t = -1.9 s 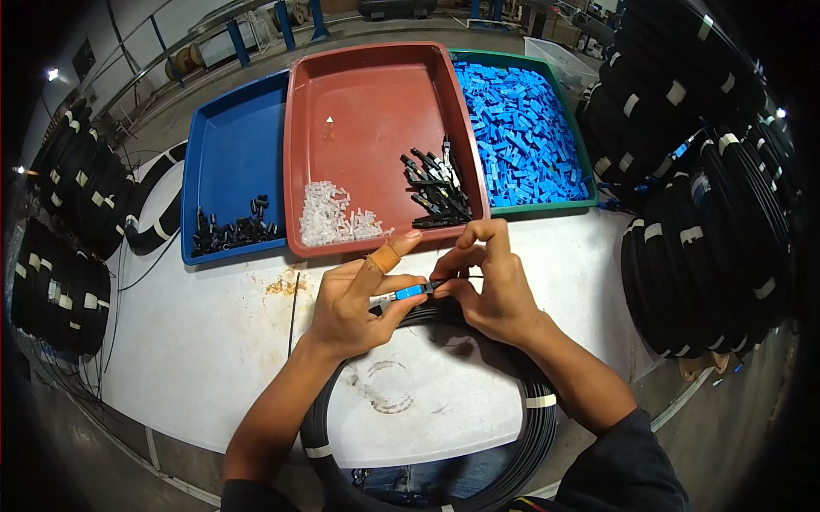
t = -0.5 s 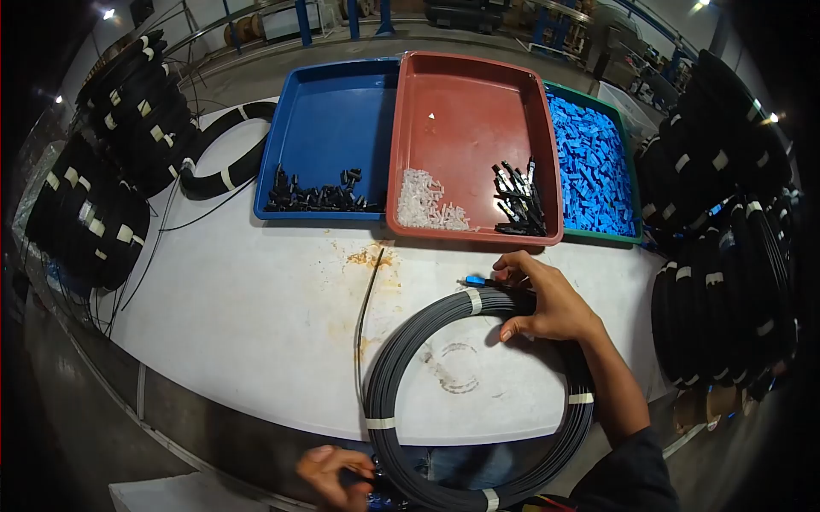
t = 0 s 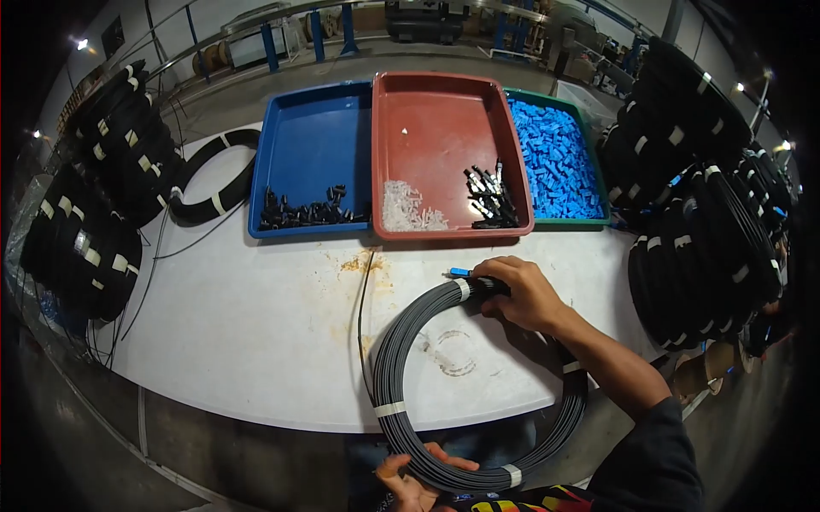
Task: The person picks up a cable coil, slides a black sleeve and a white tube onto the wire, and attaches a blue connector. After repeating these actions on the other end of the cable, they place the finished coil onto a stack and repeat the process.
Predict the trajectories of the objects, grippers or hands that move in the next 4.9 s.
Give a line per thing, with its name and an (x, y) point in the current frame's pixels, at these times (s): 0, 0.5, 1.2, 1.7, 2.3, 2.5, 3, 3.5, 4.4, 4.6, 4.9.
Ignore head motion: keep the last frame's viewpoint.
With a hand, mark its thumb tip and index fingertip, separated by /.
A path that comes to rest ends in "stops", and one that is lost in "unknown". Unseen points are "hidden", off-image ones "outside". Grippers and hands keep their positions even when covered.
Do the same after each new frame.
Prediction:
black cable coil with blue connector: (479, 381) (518, 341) (494, 381) (486, 378) (487, 373) (482, 376) (492, 372) (466, 365) (436, 346) (435, 343) (437, 338)
left hand: (449, 493)/(398, 442) outside/(600, 502) (548, 487)/(582, 469) (559, 463)/(575, 448) (574, 448)/(587, 417) (532, 420)/(523, 373) (436, 389)/(428, 344) (432, 439)/(417, 405) (247, 218)/(253, 207) (259, 216)/(262, 199) (268, 211)/(272, 198)
right hand: (485, 309)/(477, 275) (445, 246)/(460, 198) (514, 316)/(507, 268) (613, 314)/(602, 303) (580, 301)/(585, 290) (581, 290)/(585, 282) (571, 269)/(570, 271) (471, 243)/(478, 245) (426, 260)/(432, 257) stops

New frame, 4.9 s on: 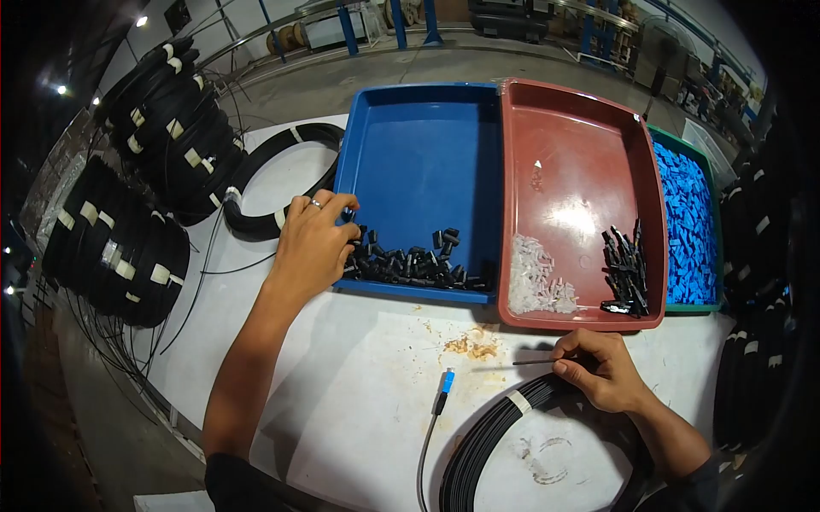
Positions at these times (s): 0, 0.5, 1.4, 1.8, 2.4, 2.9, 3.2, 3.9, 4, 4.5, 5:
black cable coil with blue connector: (546, 463) (564, 482) (585, 474) (565, 479) (552, 480) (550, 478) (551, 478) (550, 476) (550, 476) (550, 476) (560, 477)
small black sleeve: (348, 215) (527, 288) (589, 357) (579, 364) hidden hidden hidden hidden hidden hidden hidden
small black sleeve: hidden hidden hidden hidden hidden hidden hidden hidden hidden (401, 255) (420, 242)
left hand: (349, 251)/(356, 235) (521, 295)/(526, 277) (584, 364)/(591, 349) (573, 369)/(579, 357) (356, 260)/(361, 244) (401, 242)/(407, 233) (383, 230)/(389, 222) (395, 244)/(401, 229) (400, 255)/(408, 240) (403, 264)/(404, 247) (418, 248)/(413, 236)
right hand: (556, 367)/(559, 359) (622, 335)/(618, 331) (629, 357)/(630, 355) (625, 368)/(625, 363) (606, 364)/(607, 356) (607, 364)/(605, 356) (607, 363)/(606, 356) (608, 361)/(607, 354) (607, 361)/(606, 354) (607, 362)/(606, 355) (602, 367)/(601, 357)

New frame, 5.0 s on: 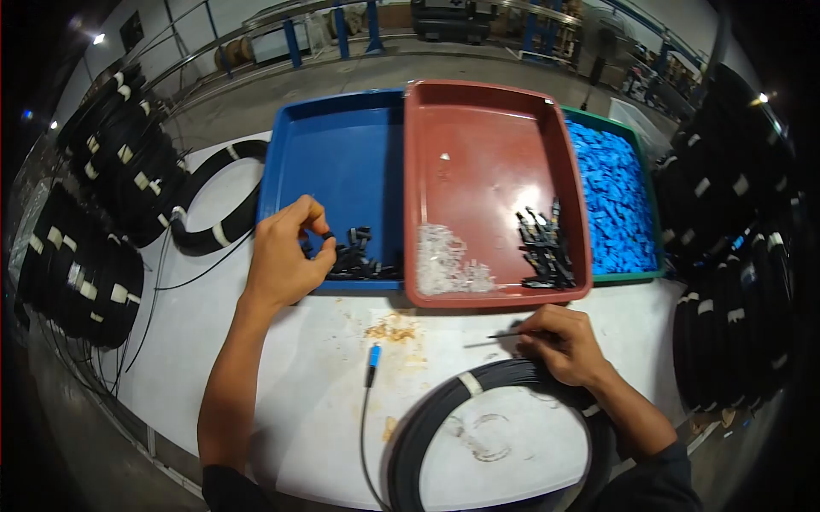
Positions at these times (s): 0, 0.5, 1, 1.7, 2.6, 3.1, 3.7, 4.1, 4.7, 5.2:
black cable coil with blue connector: (501, 452) (517, 454) (530, 451) (534, 449) (533, 450) (535, 450) (535, 452) (536, 450) (542, 450) (543, 451)
small black sleeve: (327, 237) (514, 309) (512, 316) (520, 322) (524, 326) (526, 329) (551, 324) (570, 324) hidden hidden
left hand: (326, 242)/(319, 232) (510, 324)/(504, 319) (510, 327)/(512, 310) (515, 332)/(515, 315) (518, 333)/(518, 321) (520, 335)/(524, 326) (555, 369)/(537, 298) (524, 394)/(526, 356) (560, 379)/(539, 332) (541, 357)/(543, 353)
right hand: (526, 340)/(523, 330) (543, 329)/(540, 322) (560, 325)/(557, 317) (561, 326)/(558, 319) (559, 332)/(556, 330) (563, 333)/(561, 326) (565, 332)/(564, 325) (570, 333)/(563, 317) (566, 348)/(560, 337) (555, 358)/(554, 349)

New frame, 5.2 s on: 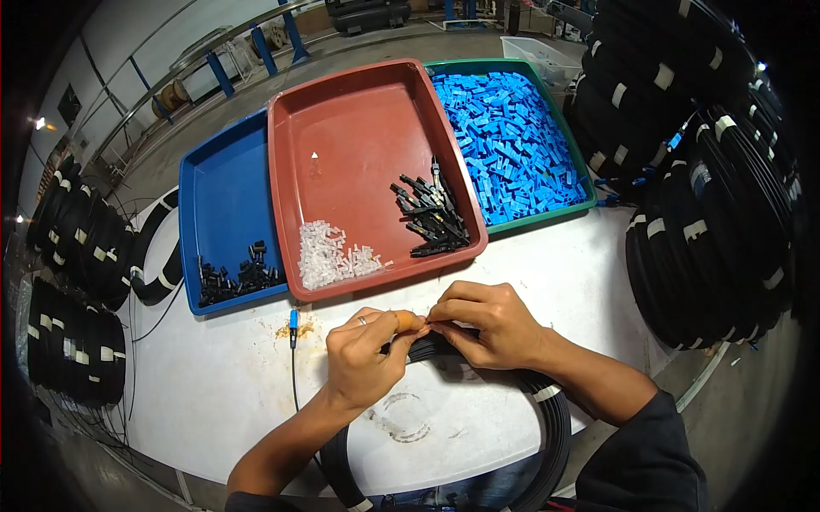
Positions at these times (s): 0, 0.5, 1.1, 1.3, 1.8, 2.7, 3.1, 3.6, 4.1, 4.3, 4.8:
black cable coil with blue connector: (445, 431) (449, 430) (445, 416) (444, 415) (443, 422) (444, 433) stops
black connector body: hidden hidden hidden hidden (408, 188) (387, 298) (386, 289) (395, 297) (410, 308) stops
left hand: (421, 330)/(416, 326) (400, 278)/(390, 253) (443, 242)/(458, 239) (438, 238)/(457, 235) (416, 193)/(415, 179) (384, 295)/(378, 271) (393, 300)/(387, 274) (400, 301)/(388, 282) (403, 310)/(397, 280) stops
right hand: (440, 328)/(434, 319) (440, 326)/(436, 317) (439, 324)/(439, 316) (440, 325)/(438, 316) (440, 321)/(438, 314) (445, 318)/(437, 310) (440, 318)/(434, 309) (443, 311)/(432, 303) (450, 307)/(437, 299) (448, 309)/(438, 302) (443, 315)/(437, 305)

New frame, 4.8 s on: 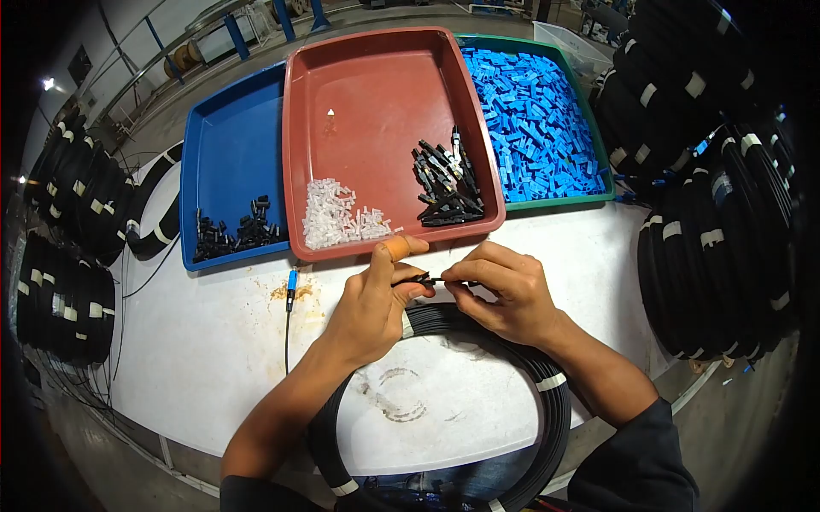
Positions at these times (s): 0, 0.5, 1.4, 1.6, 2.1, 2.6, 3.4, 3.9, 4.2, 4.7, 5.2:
small black sleeve: hidden hidden hidden hidden (467, 277) (443, 290) (443, 282) (446, 287) (448, 288) stops
black connector body: (418, 279) (420, 281) (426, 286) (425, 289) (411, 286) (417, 293) (428, 284) (434, 289) stops
left hand: (418, 282)/(413, 246) (424, 287)/(413, 251) (427, 294)/(425, 278) (427, 297)/(421, 282) (420, 293)/(412, 281) (431, 300)/(423, 287) (419, 292)/(418, 281) (426, 299)/(427, 289) (426, 301)/(431, 289) stops
right hand: (454, 289)/(451, 276) (446, 298)/(450, 283) (448, 290)/(451, 279) (446, 295)/(447, 283) (465, 283)/(464, 267) (450, 297)/(448, 280) (462, 284)/(456, 275) (457, 292)/(456, 278) stops

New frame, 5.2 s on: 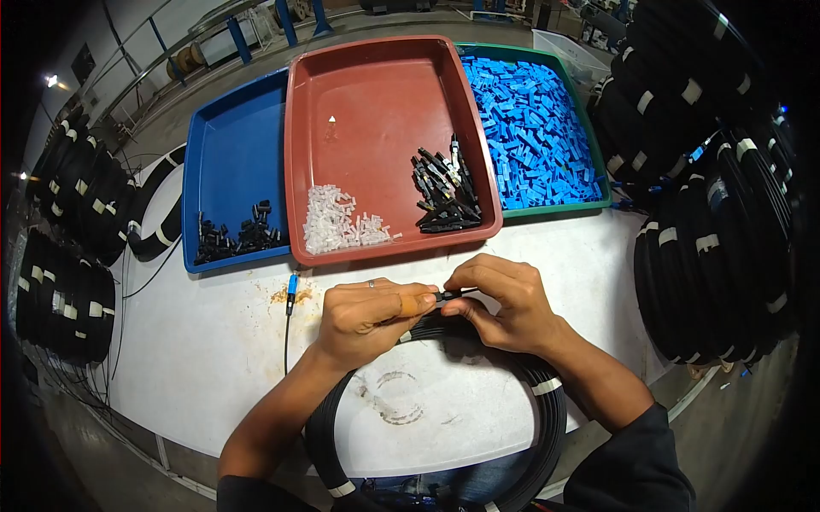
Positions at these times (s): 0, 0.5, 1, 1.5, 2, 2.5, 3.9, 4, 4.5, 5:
black cable coil with blue connector: (434, 416) (435, 416) (435, 417) (437, 417) (436, 416) (432, 424) (421, 407) (420, 407) (426, 404) (432, 402)
black connector body: (436, 297) (437, 297) (433, 293) (413, 289) (417, 293) (440, 262) (422, 291) stops
left hand: (425, 311)/(430, 300) (425, 310)/(430, 301) (425, 306)/(428, 291) (410, 295)/(400, 270) (415, 301)/(404, 280) (422, 349)/(411, 292) (318, 198)/(335, 190) (321, 214)/(338, 206) (344, 211)/(351, 207) (341, 229)/(350, 230)
right hand: (450, 300)/(454, 289) (444, 302)/(454, 287) (454, 302)/(446, 289) (461, 305)/(431, 290) (462, 301)/(435, 288) (480, 276)/(455, 262) (461, 302)/(433, 288) stops

